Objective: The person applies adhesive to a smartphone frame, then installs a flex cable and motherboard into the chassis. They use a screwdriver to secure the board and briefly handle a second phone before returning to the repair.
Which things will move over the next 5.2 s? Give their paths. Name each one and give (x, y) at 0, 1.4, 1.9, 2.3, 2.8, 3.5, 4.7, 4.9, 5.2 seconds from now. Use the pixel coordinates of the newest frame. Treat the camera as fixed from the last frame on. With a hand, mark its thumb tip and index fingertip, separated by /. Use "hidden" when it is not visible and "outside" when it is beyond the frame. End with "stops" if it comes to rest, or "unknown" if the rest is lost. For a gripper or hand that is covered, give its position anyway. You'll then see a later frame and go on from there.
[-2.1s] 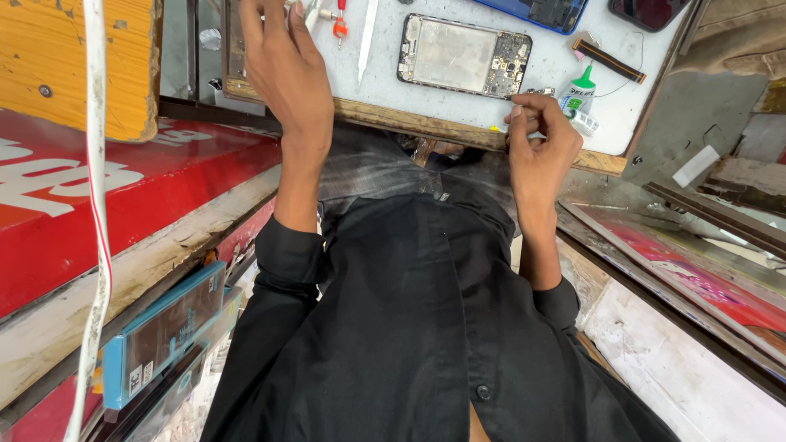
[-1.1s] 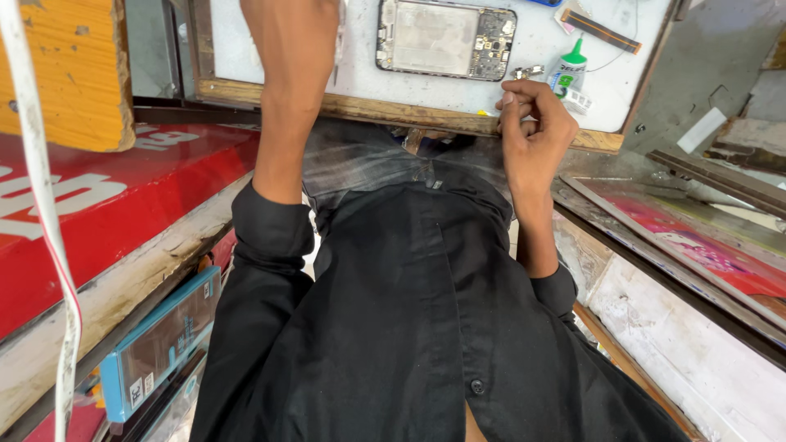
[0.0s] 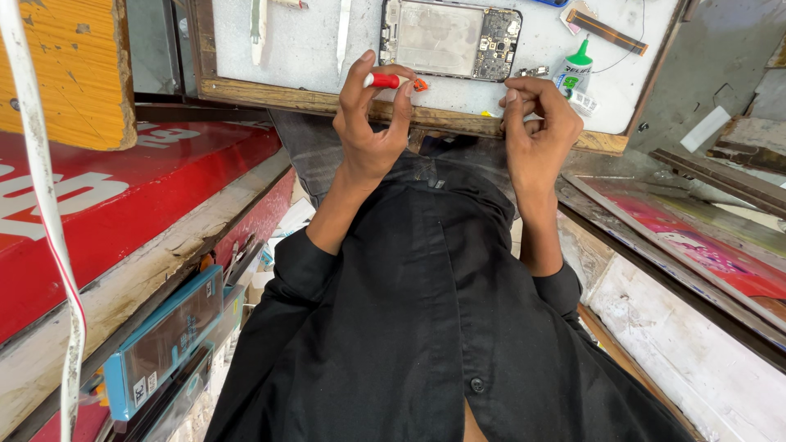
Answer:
red precision screwdriver: (393, 82) (470, 19) (470, 19) (481, 21) hidden hidden hidden hidden hidden
left hand: (409, 86)/(371, 55) (477, 11)/outside (478, 13)/outside (496, 28)/outside (504, 69)/(561, 21) (506, 57)/(566, 14) (511, 90)/(563, 45) (519, 86)/(574, 37) (524, 93)/(585, 50)
right hand: (513, 91)/(509, 83) (507, 92)/(502, 66) (508, 93)/(502, 68) (508, 93)/(503, 68) (510, 94)/(508, 70) (510, 93)/(506, 67) (504, 114)/(506, 94) stops

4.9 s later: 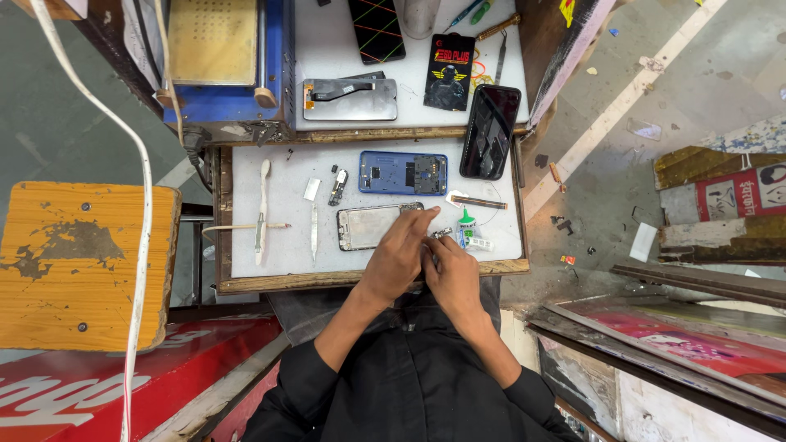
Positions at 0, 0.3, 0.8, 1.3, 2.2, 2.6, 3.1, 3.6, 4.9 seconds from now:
red precision screwdriver: hidden hidden hidden hidden (340, 205) (319, 224) (238, 433) hidden (267, 247)
black smartphone: (490, 131) (490, 131) (490, 131) (490, 131) (490, 131) (490, 131) (490, 131) (490, 131) (487, 148)
left hand: (421, 239)/(434, 210) (426, 242)/(443, 215) (421, 238)/(437, 211) (419, 239)/(435, 206) (346, 208)/(315, 183) (324, 225)/(289, 201) (287, 357)/(242, 347) outside (283, 237)/(277, 226)
right hand: (426, 253)/(426, 241) (427, 253)/(428, 242) (427, 255)/(428, 234) (428, 251)/(427, 233) (409, 236)/(404, 218) (407, 246)/(400, 218) (413, 245)/(406, 222) (418, 253)/(411, 236) (483, 174)/(506, 135)

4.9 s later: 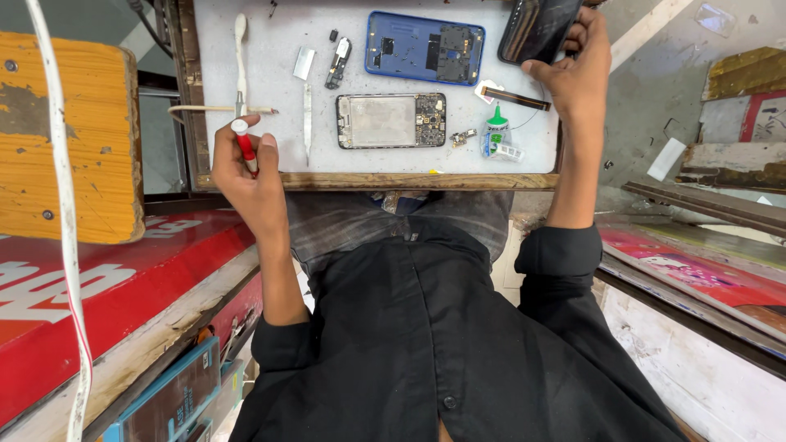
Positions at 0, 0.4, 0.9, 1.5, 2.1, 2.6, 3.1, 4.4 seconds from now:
red precision screwdriver: (248, 150) (257, 139) (243, 132) (248, 130) (252, 132) (260, 131) (263, 132) (266, 135)
left hand: (268, 137)/(259, 122) (276, 123)/(270, 110) (260, 118)/(255, 106) (267, 117)/(259, 103) (269, 120)/(263, 105) (272, 123)/(269, 110) (272, 125)/(271, 113) (276, 128)/(274, 115)
right hand: (524, 66)/(565, 8) (533, 44)/(561, 22) (541, 35)/(570, 7) (516, 55)/(571, 1) (530, 37)/(573, 2) (525, 42)/(570, 9) (525, 43)/(570, 8) (525, 18)/(565, 5)

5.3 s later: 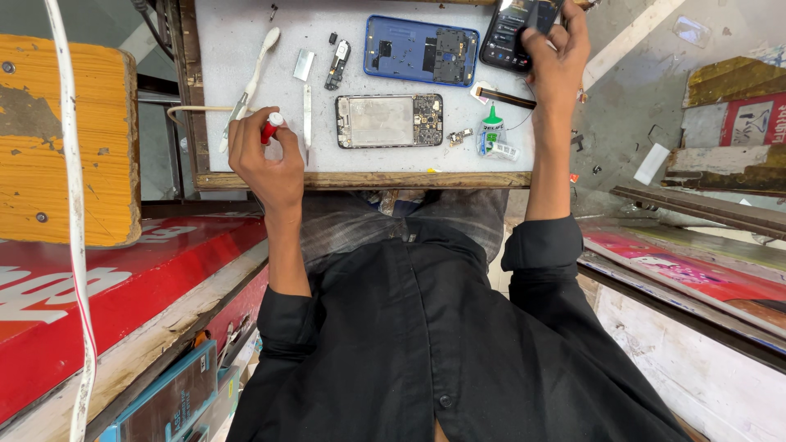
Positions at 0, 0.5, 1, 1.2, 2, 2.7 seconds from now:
black smartphone: (519, 28) (518, 28) (517, 26) (516, 25) (521, 17) outside
right hand: (524, 38)/outside (516, 42)/outside (520, 22)/outside (515, 18)/outside (481, 35)/outside outside

